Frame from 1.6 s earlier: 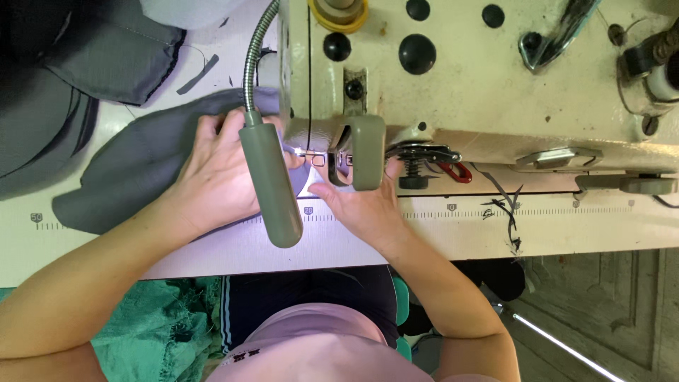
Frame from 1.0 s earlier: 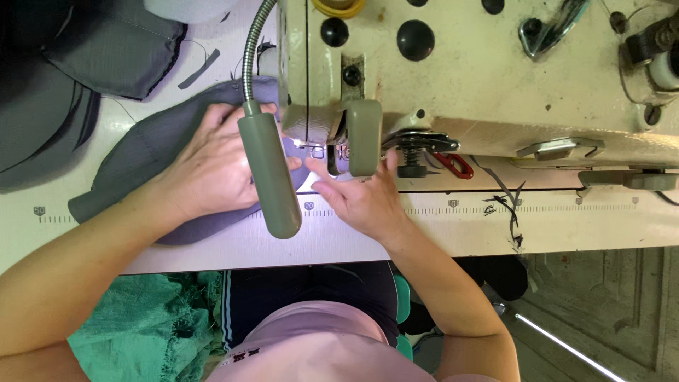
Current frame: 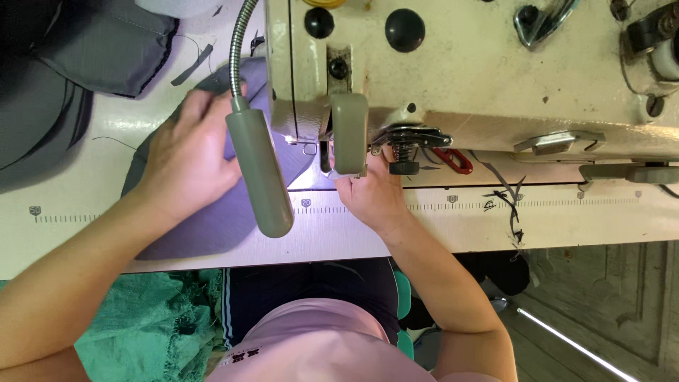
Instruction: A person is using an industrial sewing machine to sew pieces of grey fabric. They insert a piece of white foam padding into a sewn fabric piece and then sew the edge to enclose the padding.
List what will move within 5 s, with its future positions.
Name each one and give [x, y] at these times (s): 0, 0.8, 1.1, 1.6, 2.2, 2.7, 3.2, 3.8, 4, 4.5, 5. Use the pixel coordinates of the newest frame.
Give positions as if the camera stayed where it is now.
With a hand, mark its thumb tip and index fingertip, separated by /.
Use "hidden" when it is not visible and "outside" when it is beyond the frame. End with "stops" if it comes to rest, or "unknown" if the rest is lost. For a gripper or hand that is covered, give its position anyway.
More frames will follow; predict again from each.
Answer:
grey oval fabric piece: [217, 170] [215, 162] [212, 162] [220, 160] [227, 161] [226, 157] [238, 166] stops
left hand: [251, 152]/[247, 97] [245, 151]/[246, 103] [246, 146]/[243, 97] [242, 165]/[249, 148] [275, 181]/[297, 153] [279, 191]/[293, 166] [292, 195]/[308, 163] [230, 172]/[285, 169] [254, 187]/[298, 180] [269, 181]/[266, 175] [273, 190]/[271, 176]
right hand: [341, 172]/[335, 160] [338, 175]/[346, 182] [308, 186]/[300, 157] [309, 186]/[308, 157] [318, 182]/[314, 167] [312, 191]/[316, 172] [323, 168]/[326, 158] [306, 220]/[311, 210] [310, 212]/[313, 206] [313, 217]/[307, 209] [304, 224]/[303, 204]

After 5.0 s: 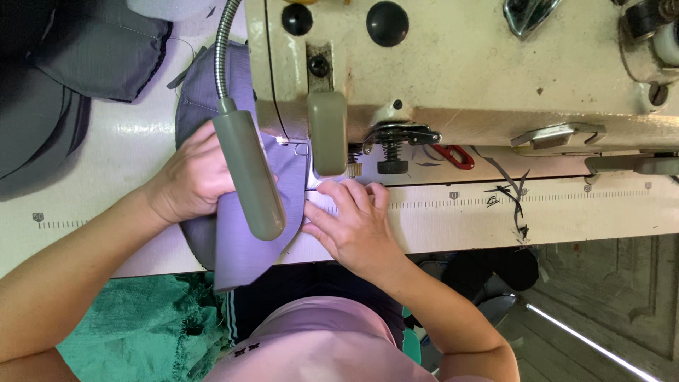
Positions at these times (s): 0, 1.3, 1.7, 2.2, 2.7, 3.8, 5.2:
grey oval fabric piece: [239, 164] [241, 154] [241, 149] stops
left hand: [271, 190]/[268, 176] [274, 183]/[276, 173] [275, 185]/[268, 180] [279, 195]/[277, 184] [276, 200]/[268, 193] [313, 196]/[300, 190] [313, 202]/[309, 188]
right hand: [303, 224]/[302, 204] [311, 208]/[319, 200] [320, 206]/[315, 188] [321, 204]/[315, 187] [325, 196]/[308, 179] [503, 75]/[482, 43] [369, 167]/[372, 152]

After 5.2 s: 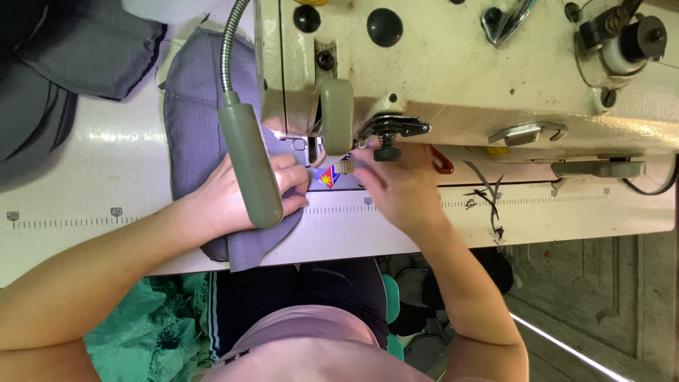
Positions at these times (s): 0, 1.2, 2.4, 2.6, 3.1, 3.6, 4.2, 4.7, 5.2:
small blue and red label: [328, 176] [296, 176] [294, 159] [294, 157] [293, 154] [291, 157] [292, 146] stops
left hand: [302, 202]/[298, 188] [296, 179]/[292, 168] [281, 157]/[259, 138] [274, 154]/[257, 141] [273, 135]/[271, 111] [273, 144]/[274, 99] [280, 137]/[288, 106] [279, 134]/[269, 116] [280, 166]/[268, 163]
right hand: [357, 168]/[360, 155] [311, 180]/[312, 181] [297, 155]/[299, 127] [299, 153]/[300, 126] [304, 147]/[310, 130] [322, 148]/[330, 145] [306, 160]/[318, 169] [308, 181]/[307, 162] [321, 179]/[321, 164]

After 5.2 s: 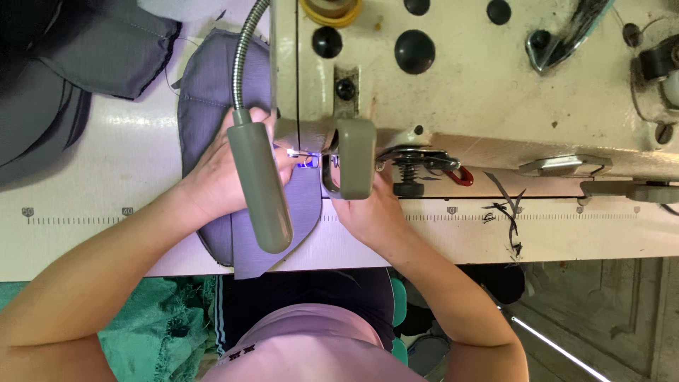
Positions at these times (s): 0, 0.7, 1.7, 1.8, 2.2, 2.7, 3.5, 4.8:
grey oval fabric piece: [244, 151] [246, 150] [241, 141] [241, 141] [238, 136] [241, 140] [239, 140] [235, 109]
left hand: [292, 170]/[280, 166] [292, 164]/[281, 164] [248, 167]/[275, 170] [232, 183]/[273, 177] [283, 183]/[279, 178] [276, 184]/[268, 182] [278, 206]/[269, 199] [291, 155]/[259, 155]
right hand: [333, 185]/[334, 170] [320, 190]/[322, 176] [313, 207]/[296, 200] [314, 205]/[295, 198] [321, 188]/[323, 173] [303, 223]/[309, 206] [308, 222]/[308, 203] [302, 209]/[313, 180]

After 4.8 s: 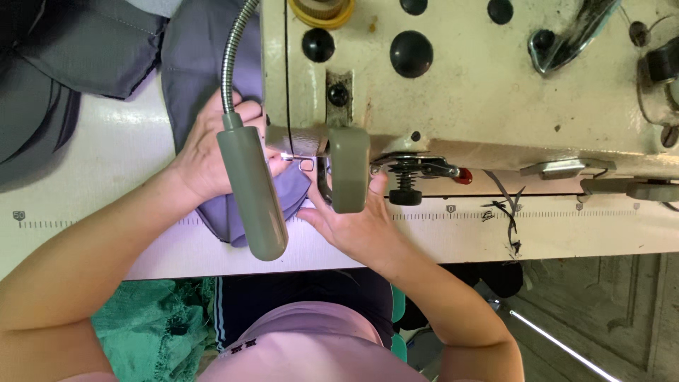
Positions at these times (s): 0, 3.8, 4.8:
grey oval fabric piece: [228, 106] [193, 136] [193, 136]
white foam padding piece: hidden [146, 24] [218, 262]
red thread snips: [462, 175] [332, 243] [312, 244]
left hand: [287, 153]/[254, 153] outside [259, 215]/[256, 203]
right hand: [299, 207]/[310, 178] [337, 219]/[335, 195] [330, 229]/[320, 194]

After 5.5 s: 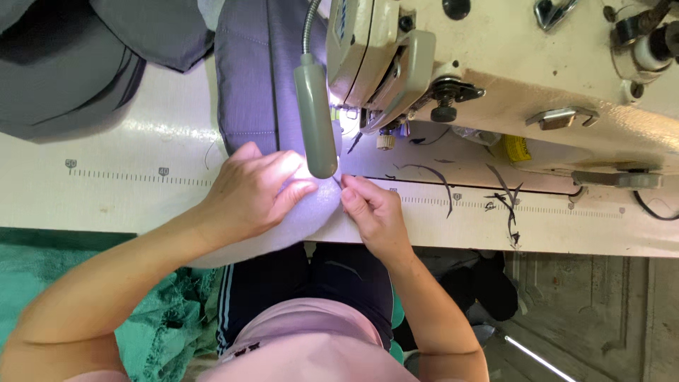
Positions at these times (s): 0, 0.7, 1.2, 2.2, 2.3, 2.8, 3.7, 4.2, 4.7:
white foam padding piece: [265, 218] [272, 226] [272, 227] [113, 151] [125, 142] [162, 155] [131, 194] [151, 193] [158, 185]
red thread snips: [342, 185] [348, 193] [342, 187] [283, 199] [292, 190] [309, 181] [294, 186] [302, 184] [291, 182]
left hand: [312, 189]/[297, 184] [317, 192]/[296, 193] [321, 201]/[301, 197] [153, 156]/[157, 139] [161, 149]/[169, 131] [191, 156]/[196, 137] [250, 168]/[250, 174] [271, 175]/[262, 180] [265, 175]/[256, 178]
right hand: [345, 193]/[333, 183] [347, 192]/[345, 211] [345, 188]/[344, 211] [291, 205]/[278, 182] [297, 202]/[284, 177] [310, 187]/[301, 165] [302, 195]/[289, 171] [301, 188]/[292, 172] [291, 191]/[287, 170]

